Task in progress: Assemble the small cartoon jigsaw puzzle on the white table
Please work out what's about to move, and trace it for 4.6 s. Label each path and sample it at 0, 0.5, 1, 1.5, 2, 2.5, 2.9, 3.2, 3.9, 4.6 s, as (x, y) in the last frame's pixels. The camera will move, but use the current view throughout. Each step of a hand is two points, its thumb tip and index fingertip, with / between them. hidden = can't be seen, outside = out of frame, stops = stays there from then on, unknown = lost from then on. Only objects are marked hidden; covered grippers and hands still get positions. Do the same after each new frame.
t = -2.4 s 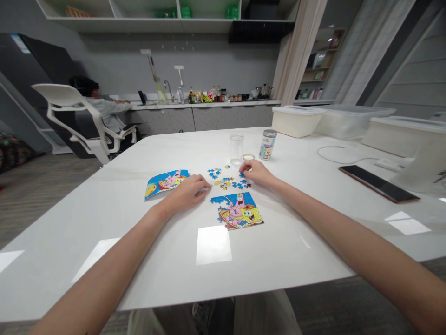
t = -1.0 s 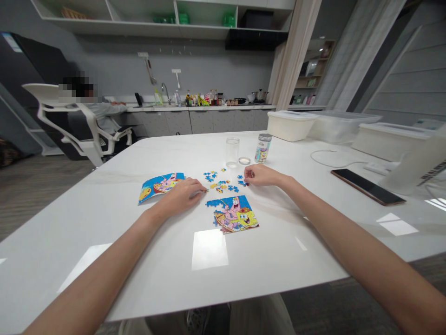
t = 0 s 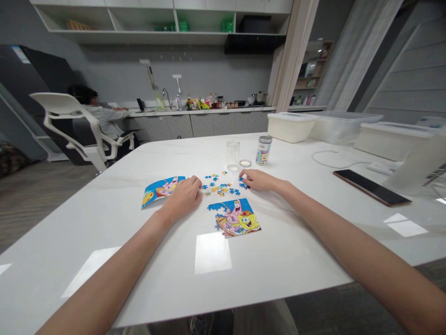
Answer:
left hand: (198, 191)/(202, 190) (203, 190)/(205, 191) (200, 190)/(203, 188) (198, 193)/(204, 196) (198, 193)/(202, 194) (196, 192)/(201, 194) (197, 192)/(202, 194) (200, 196)/(206, 195) (188, 194)/(197, 192) (202, 195)/(207, 194)
right hand: (244, 181)/(240, 179) (243, 181)/(239, 179) (244, 182)/(242, 180) (244, 181)/(244, 182) (244, 182)/(243, 180) (244, 182)/(243, 181) (244, 181)/(243, 180) (244, 181)/(240, 182) (250, 172)/(246, 175) (250, 175)/(246, 176)

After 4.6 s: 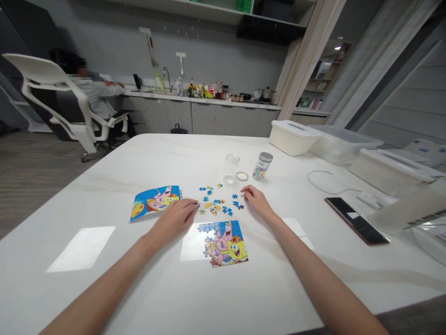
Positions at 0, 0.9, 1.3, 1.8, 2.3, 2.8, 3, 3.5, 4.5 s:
blue and yellow puzzle piece: (202, 189) (202, 189) (202, 188) (205, 194) (215, 213) (209, 215) hidden hidden hidden
left hand: (194, 211)/(200, 209) (193, 200)/(198, 202) (202, 190)/(201, 189) (203, 197)/(204, 195) (213, 216)/(217, 216) (205, 221)/(206, 219) (203, 244)/(203, 245) (206, 246)/(199, 254) (207, 245)/(198, 256)
right hand: (246, 192)/(241, 193) (238, 198)/(234, 196) (238, 199)/(236, 199) (240, 194)/(235, 189) (221, 217)/(218, 213) (214, 223)/(211, 220) (216, 225)/(213, 227) (214, 226)/(211, 230) (212, 228)/(211, 232)

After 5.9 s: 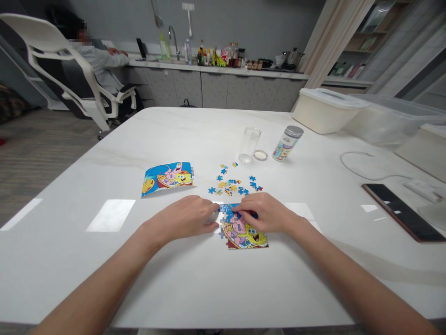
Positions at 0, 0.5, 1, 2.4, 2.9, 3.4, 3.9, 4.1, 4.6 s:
left hand: (214, 224)/(215, 213) (216, 224)/(224, 220) (210, 215)/(211, 214) (220, 204)/(219, 206) (219, 208)/(221, 211) (223, 211)/(223, 216) (221, 209)/(221, 213) (216, 214)/(215, 214) (217, 210)/(218, 211)
right hand: (241, 212)/(234, 216) (240, 218)/(230, 221) (239, 213)/(231, 214) (236, 208)/(229, 209) (237, 208)/(229, 209) (236, 209)/(227, 210) (237, 208)/(227, 210) (237, 208)/(228, 211) (255, 184)/(247, 182)

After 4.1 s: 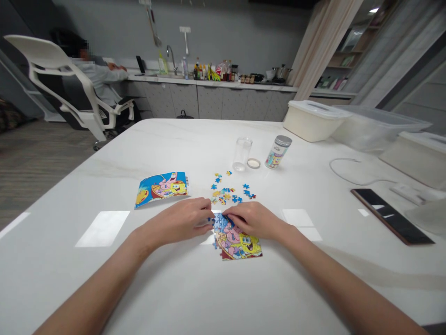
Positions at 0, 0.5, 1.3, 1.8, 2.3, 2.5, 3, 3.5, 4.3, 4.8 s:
blue and yellow puzzle piece: (211, 221) (211, 217) (219, 217) hidden hidden hidden hidden hidden hidden hidden
left hand: (210, 224)/(209, 224) (211, 220)/(212, 220) (218, 220)/(222, 216) (234, 263)/(248, 237) (235, 262)/(248, 250) (235, 261)/(248, 252) (236, 260)/(242, 264) (234, 260)/(236, 271) (229, 261)/(233, 265) (219, 263)/(223, 273)
right hand: (231, 217)/(222, 220) (248, 192)/(241, 191) stops

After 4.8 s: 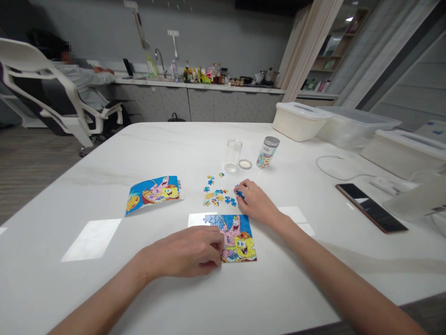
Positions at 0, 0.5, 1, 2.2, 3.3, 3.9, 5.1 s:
left hand: (213, 265)/(217, 275) (208, 261)/(215, 273) (218, 264)/(235, 254) (208, 224)/(206, 224) (204, 215)/(207, 216) (204, 209)/(205, 210) (211, 206)/(208, 208)

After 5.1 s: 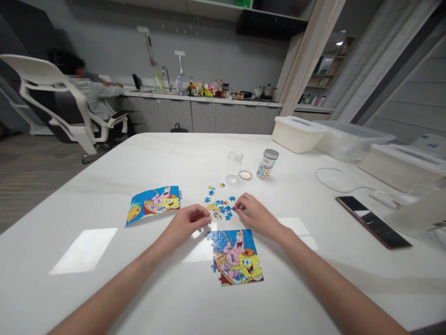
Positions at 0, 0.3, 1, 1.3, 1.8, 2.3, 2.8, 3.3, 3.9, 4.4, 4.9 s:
left hand: (212, 218)/(209, 219) (210, 217)/(210, 212) (209, 214)/(204, 214) (207, 211)/(201, 213) (209, 213)/(207, 217) (208, 212)/(205, 215) (206, 215)/(205, 212) (207, 214)/(206, 210) (208, 210)/(204, 216) (207, 214)/(203, 215) (206, 214)/(206, 210)
right hand: (238, 209)/(235, 210) (237, 209)/(232, 209) (234, 204)/(232, 203) (233, 206)/(234, 202) (233, 202)/(235, 205) (233, 205)/(233, 202) (239, 206)/(234, 195) (238, 216)/(231, 206) (234, 211)/(231, 211) (232, 206)/(234, 205) (236, 203)/(231, 205)

